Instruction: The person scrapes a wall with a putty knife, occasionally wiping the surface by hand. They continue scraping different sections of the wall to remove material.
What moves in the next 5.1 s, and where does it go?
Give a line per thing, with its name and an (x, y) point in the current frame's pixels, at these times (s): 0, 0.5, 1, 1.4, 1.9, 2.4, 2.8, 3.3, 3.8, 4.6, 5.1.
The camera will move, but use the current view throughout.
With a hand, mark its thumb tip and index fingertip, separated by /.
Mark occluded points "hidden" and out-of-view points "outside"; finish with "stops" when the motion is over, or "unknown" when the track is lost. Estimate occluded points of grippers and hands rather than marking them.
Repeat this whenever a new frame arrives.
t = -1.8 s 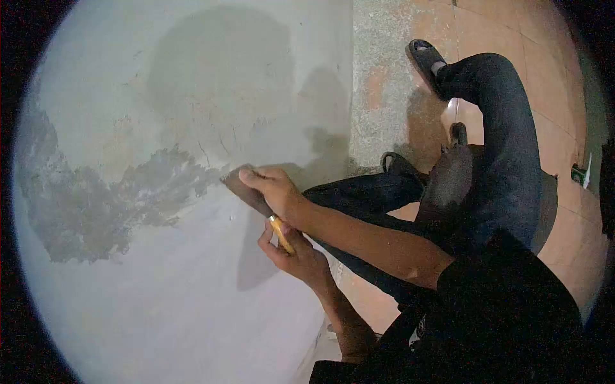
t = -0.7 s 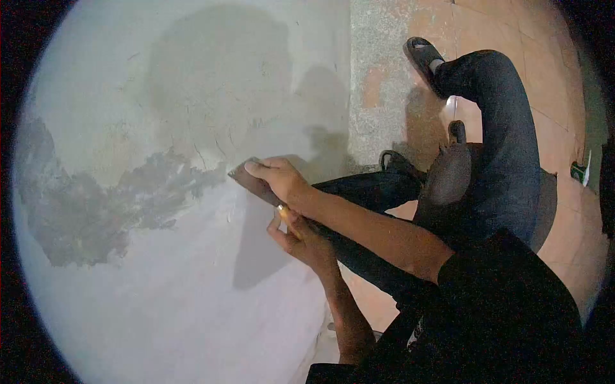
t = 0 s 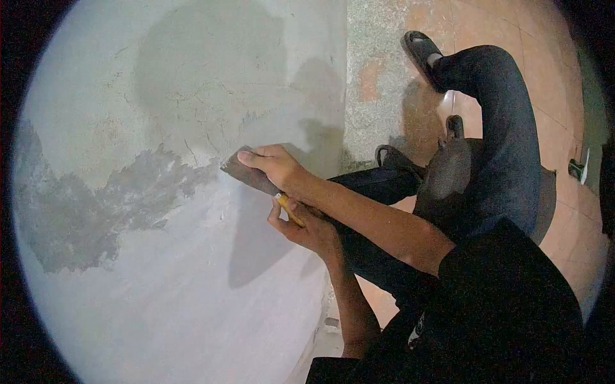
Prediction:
putty knife with yellow handle: (269, 187) (266, 180) (268, 185) (260, 181) (256, 191) (256, 197) (249, 194) (249, 192) stops
left hand: (291, 202)/(283, 199) (284, 194)/(280, 194) (282, 198)/(281, 196) (277, 196)/(276, 196) (272, 207)/(273, 202) (269, 211)/(271, 205) (264, 214)/(263, 204) stops
right hand: (241, 156)/(241, 170) (236, 144)/(235, 160) (237, 149)/(240, 162) (230, 149)/(234, 165) (224, 153)/(230, 172) (220, 159)/(225, 174) (213, 148)/(217, 169) (216, 149)/(220, 171) (220, 148)/(221, 166) stops

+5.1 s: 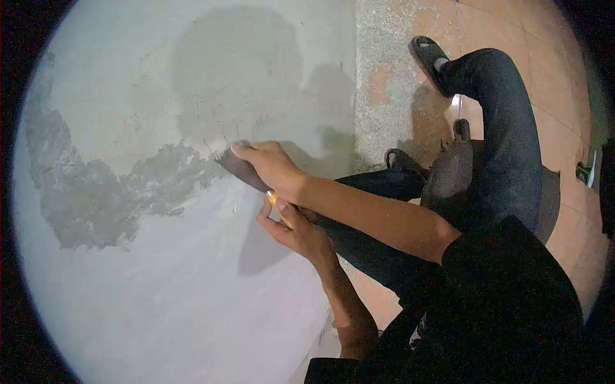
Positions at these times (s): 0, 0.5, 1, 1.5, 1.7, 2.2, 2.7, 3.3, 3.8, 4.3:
putty knife with yellow handle: (262, 186) (259, 182) (252, 191) (250, 201) (248, 199) (246, 191) (246, 190) (249, 195) (244, 194) (241, 179)
left hand: (273, 203)/(272, 198) (273, 199)/(273, 197) (270, 210)/(266, 204) (261, 216)/(261, 210) (260, 218)/(262, 212) (262, 209)/(262, 206) (257, 205)/(259, 203) (262, 211)/(262, 206) (256, 207)/(259, 205) (253, 196)/(255, 194)
right hand: (235, 143)/(233, 161) (237, 144)/(234, 159) (230, 161)/(231, 181) (223, 163)/(226, 186) (220, 165)/(223, 184) (225, 158)/(223, 178) (223, 152)/(222, 173) (224, 154)/(221, 174) (220, 148)/(221, 174) (221, 141)/(221, 163)

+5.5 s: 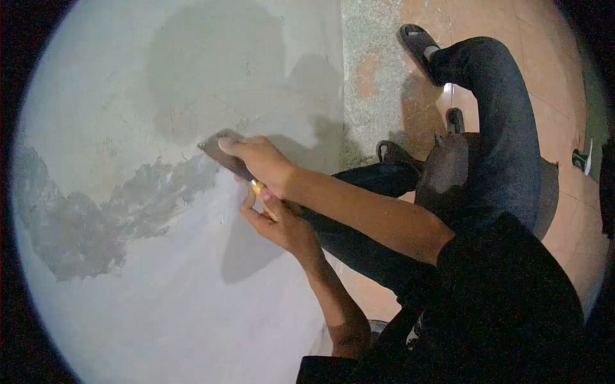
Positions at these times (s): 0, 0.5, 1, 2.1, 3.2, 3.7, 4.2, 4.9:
putty knife with yellow handle: (248, 177) (244, 181) (239, 190) (263, 194) (264, 183) (267, 174) (264, 161) (270, 167)
left hand: (261, 193)/(262, 190) (260, 198)/(261, 194) (254, 208)/(255, 200) (278, 207)/(281, 205) (274, 194)/(274, 191) (279, 188)/(277, 184) (275, 178)/(276, 175) (277, 178)/(278, 175)
right hand: (222, 145)/(220, 164) (216, 148)/(217, 169) (205, 152)/(212, 177) (237, 162)/(234, 179) (235, 143)/(232, 156) (241, 142)/(242, 159) (237, 127)/(241, 150) (240, 130)/(242, 148)

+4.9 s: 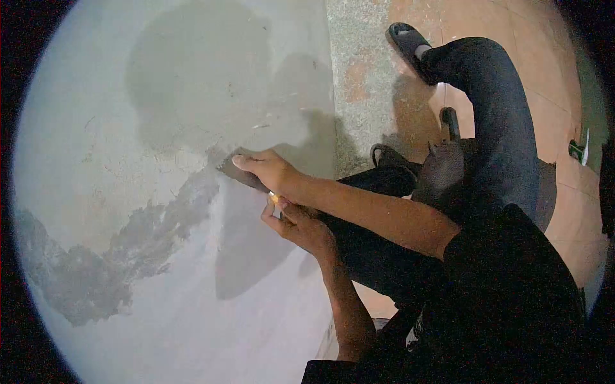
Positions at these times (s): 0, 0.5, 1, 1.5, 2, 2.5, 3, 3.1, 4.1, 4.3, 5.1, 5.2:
putty knife with yellow handle: (264, 188) (266, 176) (266, 182) (264, 170) (256, 168) (251, 174) (260, 185) (259, 185) (235, 187) (231, 187) (279, 176) (297, 173)
left hand: (273, 201)/(273, 196) (276, 188)/(279, 185) (279, 195)/(281, 192) (278, 190)/(280, 188) (270, 182)/(274, 180) (265, 190)/(267, 186) (272, 198)/(272, 192) (269, 194)/(268, 190) (254, 203)/(254, 196) (254, 208)/(253, 200) (294, 195)/(291, 189) (310, 189)/(308, 186)
right hand: (231, 154)/(235, 169) (236, 148)/(239, 164) (240, 149)/(236, 162) (238, 144)/(239, 161) (230, 133)/(231, 160) (219, 138)/(233, 160) (222, 143)/(229, 158) (220, 147)/(230, 163) (203, 161)/(222, 180) (195, 158)/(214, 178) (284, 119)/(286, 128) (306, 106)/(309, 114)

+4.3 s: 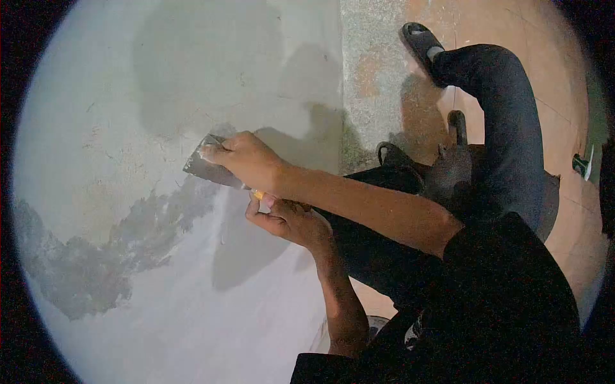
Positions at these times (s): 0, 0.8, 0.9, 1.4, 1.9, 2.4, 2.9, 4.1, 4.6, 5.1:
putty knife with yellow handle: (240, 184) (290, 174) (307, 171) (327, 172) (396, 146) (413, 151) (361, 199) (360, 266) (370, 327) (372, 376)
left hand: (264, 207)/(262, 197) (304, 194)/(301, 187) (320, 188)/(318, 185) (337, 198)/(338, 184) (252, 178)/(199, 177) (312, 141)/(276, 121) (370, 227)/(387, 208) (359, 282)/(369, 249) (368, 338)/(362, 292) (367, 372)/(365, 325)
right hand: (204, 154)/(223, 174) (295, 116)/(297, 125) (319, 104)/(321, 111) (336, 122)/(344, 147) (380, 130)/(377, 137) (411, 131)/(395, 140) (359, 175)/(370, 185) (342, 255)/(329, 234) (357, 349)/(352, 324) outside

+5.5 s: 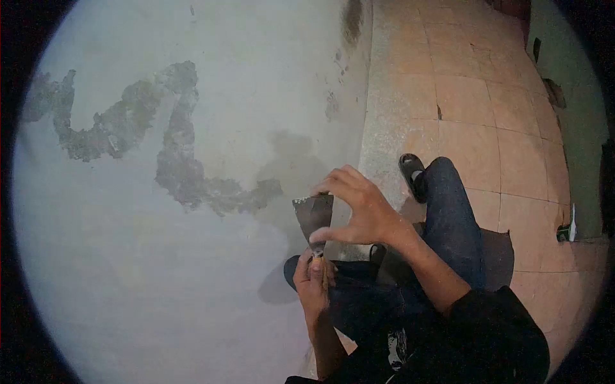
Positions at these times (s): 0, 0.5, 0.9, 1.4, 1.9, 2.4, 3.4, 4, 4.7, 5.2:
putty knife with yellow handle: (317, 245) (322, 251) (321, 253) (313, 253) (313, 264) (302, 251) (312, 238) (294, 220) stops
left hand: (314, 259)/(318, 247) (321, 265)/(320, 248) (321, 265)/(321, 250) (315, 269)/(316, 255) (316, 278)/(314, 261) (308, 266)/(284, 251) (309, 251)/(318, 249) (303, 228)/(297, 230) (301, 222)/(298, 226) (299, 222)/(295, 225)
right hand: (318, 216)/(322, 198) (313, 208)/(326, 196) (318, 211)/(328, 186) (317, 255)/(326, 168) (326, 207)/(358, 147) (330, 217)/(337, 185) (321, 209)/(318, 214) (294, 202)/(287, 207) (289, 200)/(282, 207) (289, 196)/(282, 205)

